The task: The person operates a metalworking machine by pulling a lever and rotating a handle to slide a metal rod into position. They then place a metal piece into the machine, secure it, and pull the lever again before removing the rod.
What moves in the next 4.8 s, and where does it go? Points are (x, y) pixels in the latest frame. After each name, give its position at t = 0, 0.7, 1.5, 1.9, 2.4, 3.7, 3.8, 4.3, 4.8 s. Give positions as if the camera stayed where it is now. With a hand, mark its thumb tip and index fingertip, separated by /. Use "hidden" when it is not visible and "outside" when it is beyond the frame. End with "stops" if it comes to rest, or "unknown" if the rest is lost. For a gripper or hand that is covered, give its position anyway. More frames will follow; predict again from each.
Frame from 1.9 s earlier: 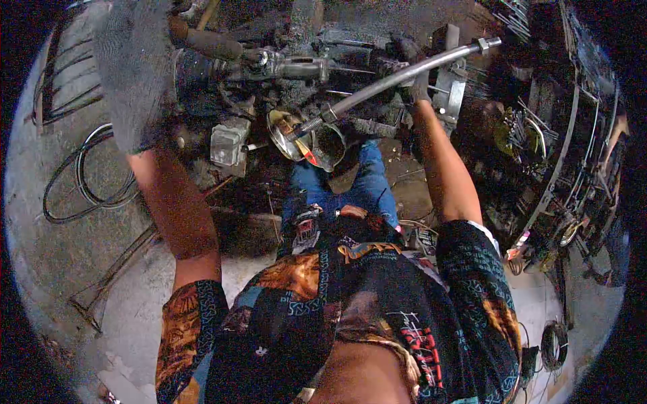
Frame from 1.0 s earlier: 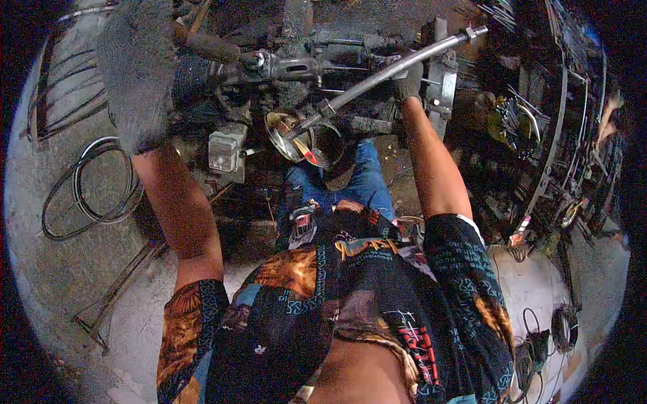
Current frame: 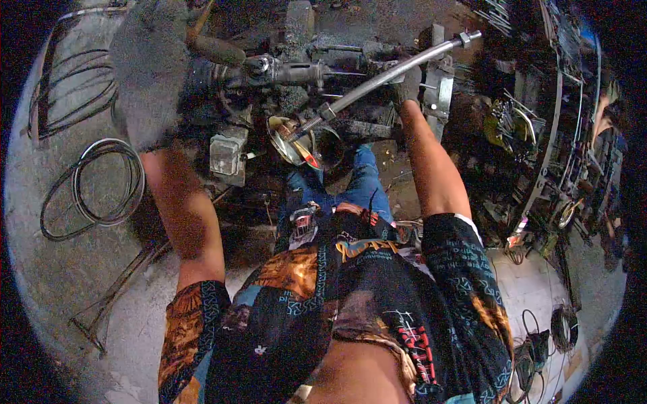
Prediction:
left hand: outside outside outside outside outside (162, 1)/outside outside/(185, 1) outside outside
right hand: (392, 63)/(395, 63) (383, 31)/(397, 11) (387, 33)/(398, 28) (385, 36)/(393, 34) (389, 35)/(398, 32) stops

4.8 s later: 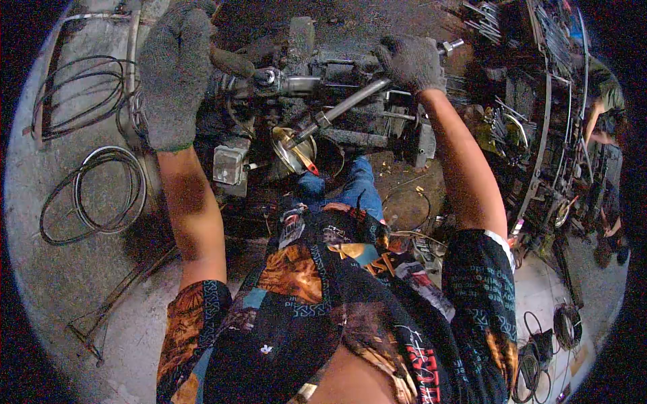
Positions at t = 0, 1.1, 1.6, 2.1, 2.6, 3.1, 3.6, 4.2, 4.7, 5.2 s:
left hand: (199, 13)/(203, 9) (197, 10)/(205, 8) (196, 11)/(203, 7) (197, 12)/(200, 8) (195, 14)/(199, 12) (193, 16)/(197, 13) (193, 19)/(198, 17) (192, 19)/(196, 18) (189, 19)/(193, 18) (187, 21)/(191, 20)
right hand: (376, 48)/(383, 42) (422, 37)/(432, 20) (425, 39)/(432, 22) (423, 39)/(429, 24) stops

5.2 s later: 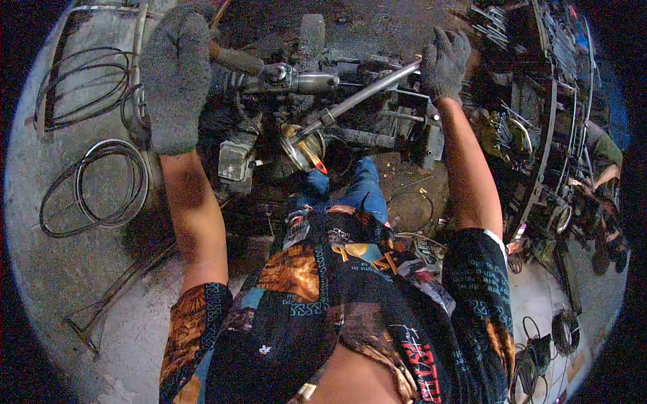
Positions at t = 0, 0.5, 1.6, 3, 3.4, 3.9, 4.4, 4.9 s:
gear lever with brown knob: (227, 59) (227, 59) (227, 60) (228, 61) (230, 62) (193, 65) (236, 131) (245, 126)
left hand: (191, 16)/(195, 15) (192, 17)/(201, 16) (194, 19)/(198, 17) (202, 23)/(202, 16) (205, 24)/(201, 17) (151, 47)/(140, 46) (195, 179)/(214, 164) unknown

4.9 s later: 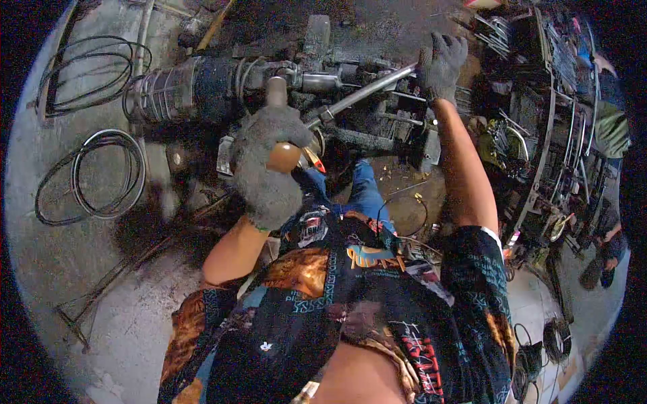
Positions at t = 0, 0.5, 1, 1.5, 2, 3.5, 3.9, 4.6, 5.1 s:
gear lever with brown knob: (250, 118) (260, 111) (273, 105) (275, 108) (323, 89) (266, 131) (262, 132) (265, 131) (268, 128)
long steel vise handle: (378, 86) (377, 86) (377, 86) (383, 87) (404, 85) (383, 100) stops
right hand: (423, 49)/(433, 35) (425, 48)/(432, 32) (424, 48)/(435, 32) (410, 60)/(429, 45) (414, 68)/(433, 56) (390, 85)/(402, 69) (392, 84)/(403, 68) (397, 83)/(408, 71) (398, 84)/(408, 71)

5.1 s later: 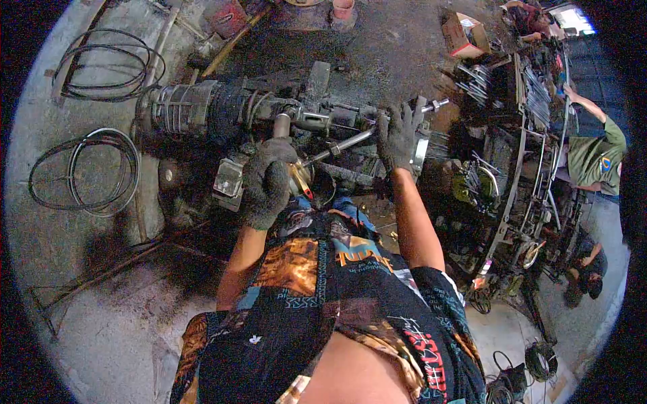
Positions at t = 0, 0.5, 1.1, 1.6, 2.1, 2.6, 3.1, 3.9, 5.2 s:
gear lever with brown knob: (281, 134) (280, 134) (281, 133) (280, 131) (280, 130) (281, 129) (279, 128) (274, 130) (254, 116)
long steel vise handle: (372, 131) (373, 132) (375, 132) (375, 131) (376, 131) (377, 131) (379, 130) (380, 132) (393, 147)
left hand: (283, 160)/(290, 156) (284, 159)/(289, 152) (285, 158)/(290, 152) (287, 153)/(290, 149) (288, 150)/(291, 147) (288, 149)/(293, 148) (285, 146)/(290, 146) (294, 145)/(286, 145) (207, 66)/(211, 60)
right hand: (383, 116)/(392, 106) (384, 117)/(393, 109) (386, 117)/(395, 109) (387, 117)/(396, 109) (387, 117)/(397, 110) (389, 117)/(399, 110) (391, 117)/(398, 109) (394, 117)/(402, 108) (403, 127)/(405, 116)

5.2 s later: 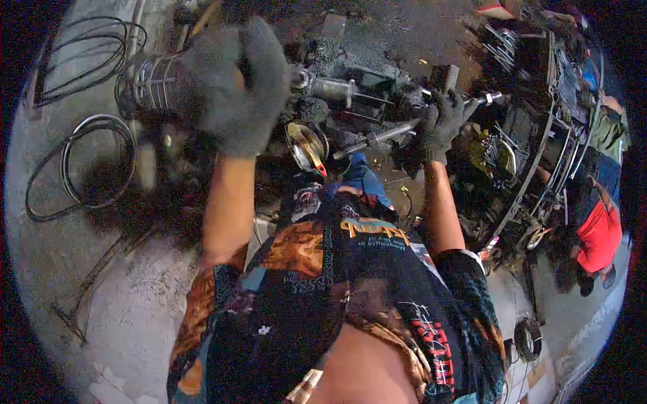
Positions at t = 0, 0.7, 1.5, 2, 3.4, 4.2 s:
gear lever with brown knob: (258, 79) (287, 47) (213, 56) (243, 54) stops
thin metal rod: (374, 99) (374, 99) (374, 99) (374, 99) (374, 99) (393, 101)
left hand: (190, 45)/(191, 41) (349, 17)/(348, 34) (278, 163)/(269, 160) (281, 63)/(271, 44) (273, 170)/(266, 162) (272, 143)/(265, 127)
right hand: (430, 103)/(434, 90) (440, 92)/(459, 75) (442, 92)/(455, 79) (441, 92)/(448, 84) (444, 92)/(450, 85) (426, 117)/(441, 110)

